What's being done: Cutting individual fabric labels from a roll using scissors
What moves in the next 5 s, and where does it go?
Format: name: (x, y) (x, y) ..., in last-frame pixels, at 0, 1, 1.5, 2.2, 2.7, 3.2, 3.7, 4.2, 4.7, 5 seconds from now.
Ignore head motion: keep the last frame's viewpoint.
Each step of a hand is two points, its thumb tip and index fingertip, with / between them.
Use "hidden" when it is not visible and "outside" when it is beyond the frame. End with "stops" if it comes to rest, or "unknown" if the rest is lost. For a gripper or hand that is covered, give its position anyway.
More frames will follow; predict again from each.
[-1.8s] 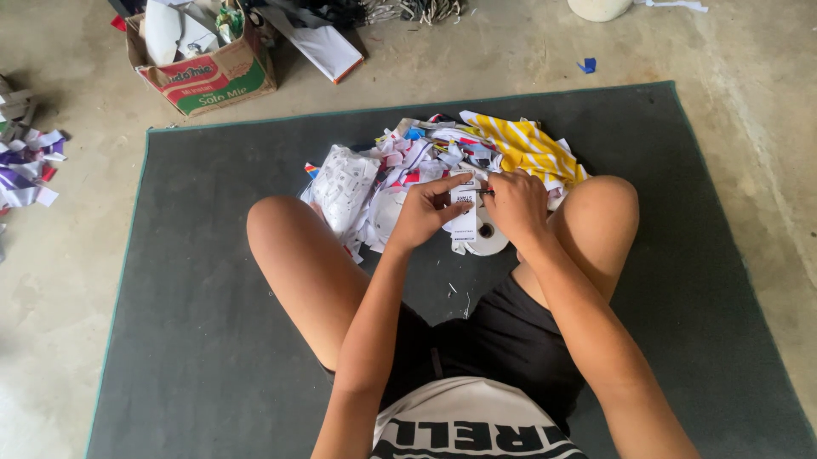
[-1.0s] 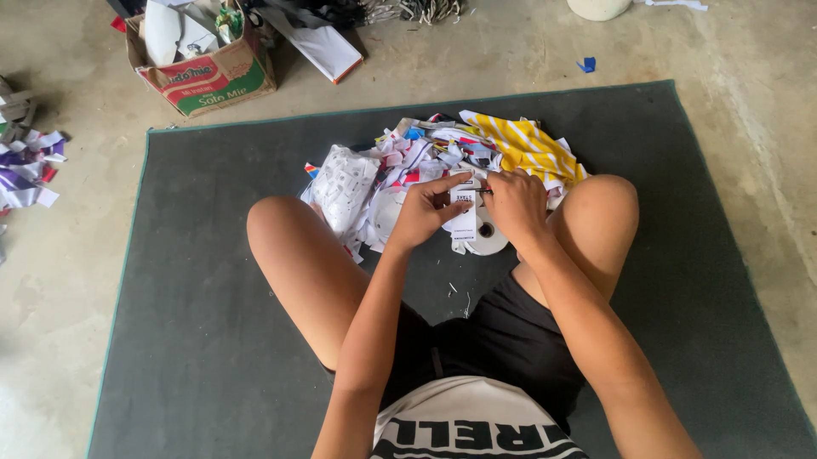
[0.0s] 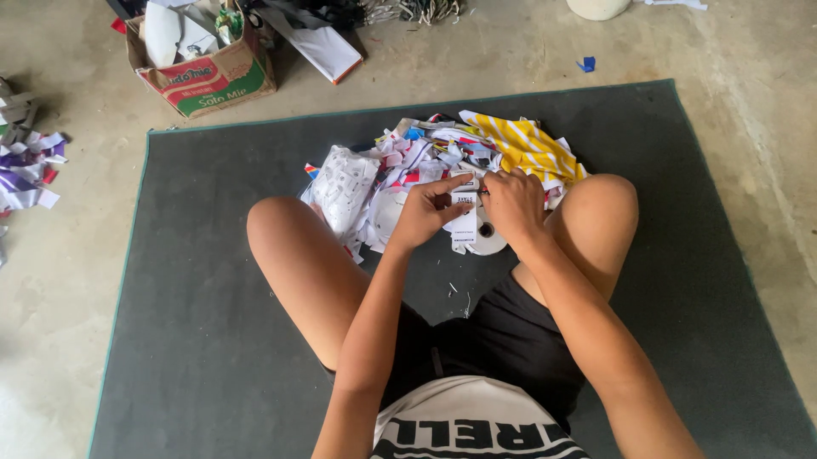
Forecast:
small black thread snips: (483, 191) (482, 190) (483, 190) (493, 179) (500, 170) (515, 167) (510, 171) (506, 171) (487, 200) (500, 206)
white printed label strip: (463, 210) (461, 212) (461, 212) (457, 209) (464, 206) (475, 174) (471, 177) (470, 182) (456, 198) (450, 202)
left hand: (470, 210)/(471, 178) (465, 209)/(467, 177) (466, 209)/(468, 176) (462, 204)/(462, 173) (467, 210)/(467, 173) (415, 203)/(413, 189) (403, 209)/(397, 198) (472, 216)/(457, 165) (464, 201)/(456, 161) (443, 184)/(430, 152)
right hand: (486, 197)/(491, 191) (485, 192)/(492, 189) (486, 195)/(492, 190) (482, 185)/(501, 188) (473, 178)/(475, 181) (485, 169)/(490, 170) (483, 174)/(487, 176) (478, 177)/(483, 177) (464, 218)/(467, 218) (477, 240)/(480, 237)

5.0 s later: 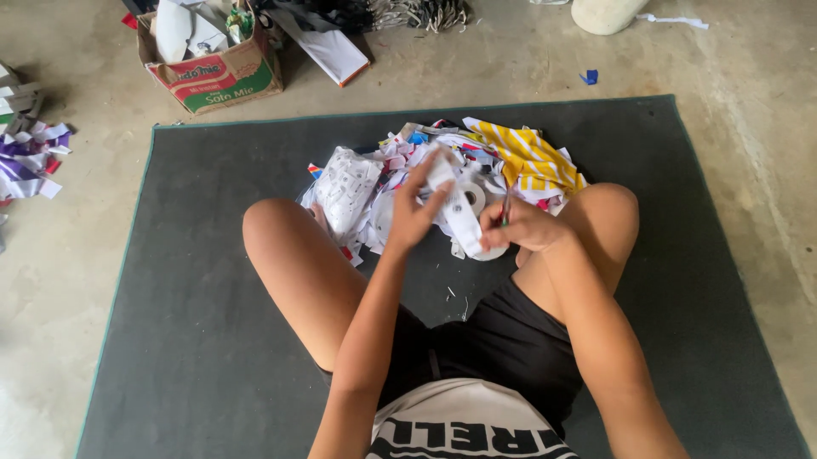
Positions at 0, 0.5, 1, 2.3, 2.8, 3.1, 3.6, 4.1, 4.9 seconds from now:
small black thread snips: (506, 209) (502, 204) (500, 198) (490, 199) stops
left hand: (450, 185)/(438, 154) (448, 193)/(442, 158) (446, 196)/(435, 158) (474, 216)/(473, 179) stops
right hand: (481, 242)/(484, 239) (476, 218)/(478, 220) (475, 205)/(482, 213) (492, 197)/(499, 206) (493, 198)/(498, 204) stops

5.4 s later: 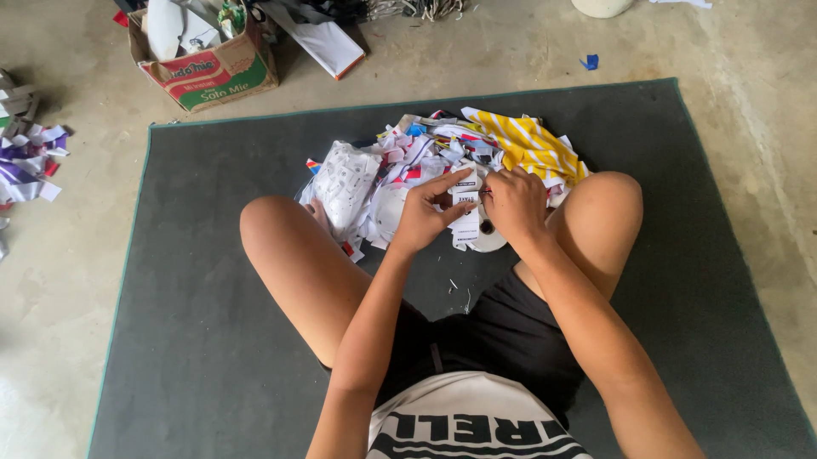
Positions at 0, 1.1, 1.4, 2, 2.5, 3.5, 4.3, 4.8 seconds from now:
small black thread snips: (484, 190) (484, 191) (484, 191) (485, 185) (508, 169) (523, 162) (488, 193) (494, 186)
white printed label strip: (465, 207) (466, 206) (466, 206) (462, 205) (466, 203) (479, 177) (445, 191) (457, 198)
left hand: (472, 209)/(468, 170) (471, 209)/(469, 172) (472, 209)/(469, 172) (466, 205)/(462, 167) (474, 210)/(471, 174) (432, 184)/(421, 170) (446, 188)/(435, 152) (465, 204)/(458, 155)
right hand: (490, 192)/(491, 191) (490, 193)/(490, 191) (490, 193)/(490, 191) (486, 191)/(499, 194) (477, 178)/(479, 179) (488, 170)/(491, 172) (463, 213)/(463, 212) (488, 192)/(507, 197)

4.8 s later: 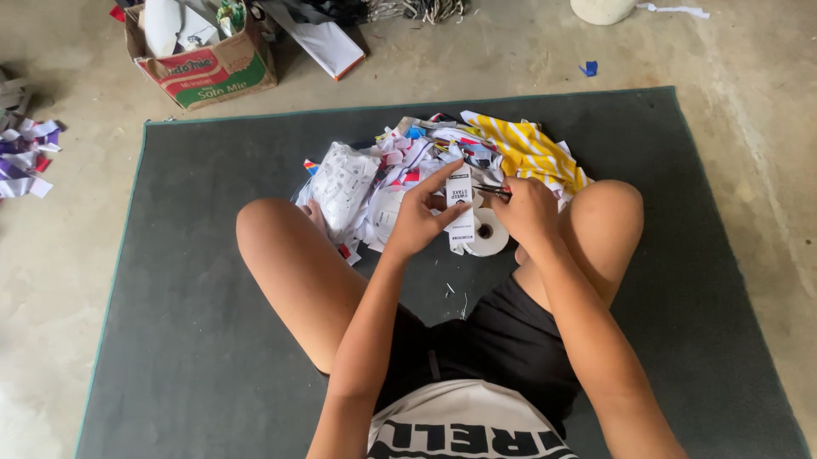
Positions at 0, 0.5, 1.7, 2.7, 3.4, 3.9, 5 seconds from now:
small black thread snips: (495, 191) (491, 195) (488, 194) (488, 194) (487, 194) (487, 193) (509, 176)
left hand: (467, 209)/(461, 159) (472, 218)/(472, 177) (471, 218)/(472, 177) (472, 218)/(472, 176) (471, 218)/(471, 176) (471, 218)/(471, 175) (466, 211)/(461, 163)
right hand: (489, 197)/(509, 202) (493, 200)/(501, 205) (490, 200)/(497, 202) (491, 199)/(494, 198) (490, 198)/(493, 197) (489, 198)/(493, 198) (483, 179)/(492, 188)

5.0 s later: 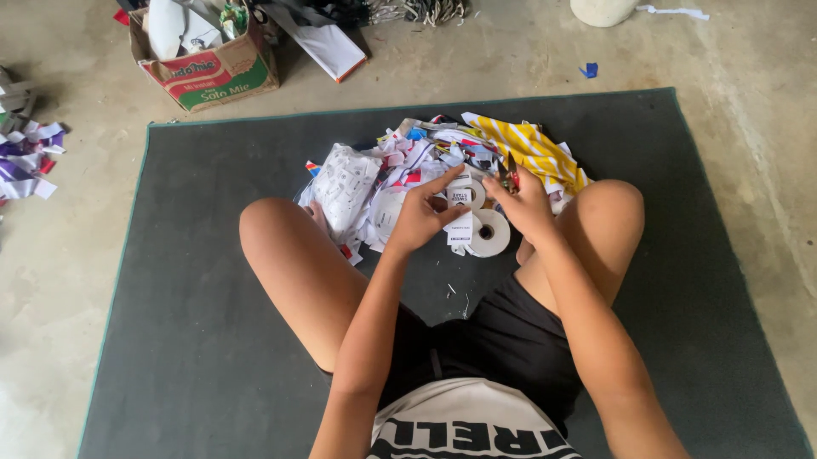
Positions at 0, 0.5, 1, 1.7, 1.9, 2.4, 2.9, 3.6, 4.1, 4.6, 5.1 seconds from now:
small black thread snips: (509, 176) (515, 169) (510, 177) (492, 206) (489, 215) (503, 193) (494, 195) (485, 196) stops
white printed label strip: (460, 210) (468, 178) (466, 182) (443, 188) (435, 198) (447, 204) (460, 216) (465, 221) stops
left hand: (467, 210)/(462, 163) (438, 200)/(429, 171) (408, 203)/(393, 187) (440, 185)/(433, 153) (436, 182)/(428, 152) (447, 200)/(442, 163) (468, 216)/(471, 175) (474, 220)/(478, 179) stops
right hand: (483, 179)/(492, 188) (489, 182)/(482, 173) (484, 186)/(478, 176) (470, 220)/(458, 212) (464, 235)/(455, 230) (478, 196)/(489, 198) (498, 199)/(510, 205) (490, 204)/(497, 206) stops

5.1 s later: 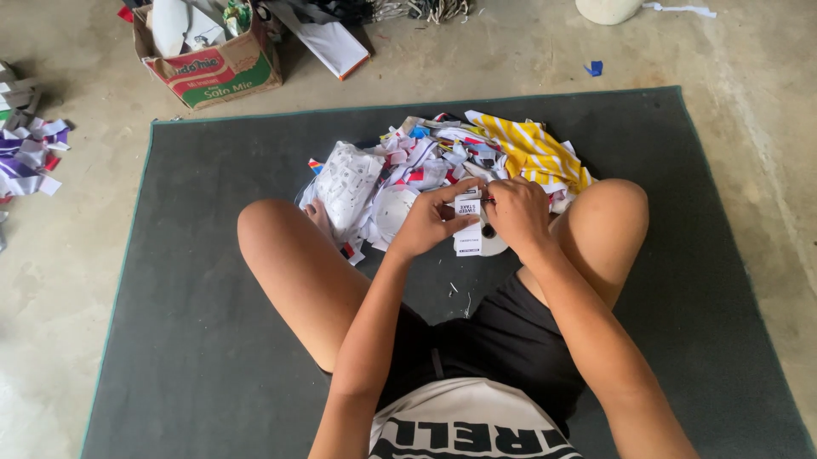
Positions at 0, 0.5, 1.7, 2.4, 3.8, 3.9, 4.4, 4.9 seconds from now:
small black thread snips: (486, 194) (486, 196) (485, 196) (487, 194) (514, 172) (514, 171) (507, 174) (485, 197)
white printed label strip: (467, 221) (469, 222) (469, 223) (467, 220) (476, 181) (476, 181) (469, 185) (447, 196)
left hand: (474, 220)/(478, 179) (479, 220)/(483, 175) (479, 220)/(482, 176) (474, 219)/(477, 176) (410, 195)/(404, 193) (411, 204)/(403, 196) (465, 188)/(463, 172) (444, 183)/(435, 157)
right hand: (492, 204)/(498, 202) (493, 203)/(497, 204) (492, 200)/(496, 204) (491, 203)/(496, 201) (485, 175)/(488, 181) (485, 175)/(488, 181) (479, 180)/(481, 186) (460, 211)/(461, 210)

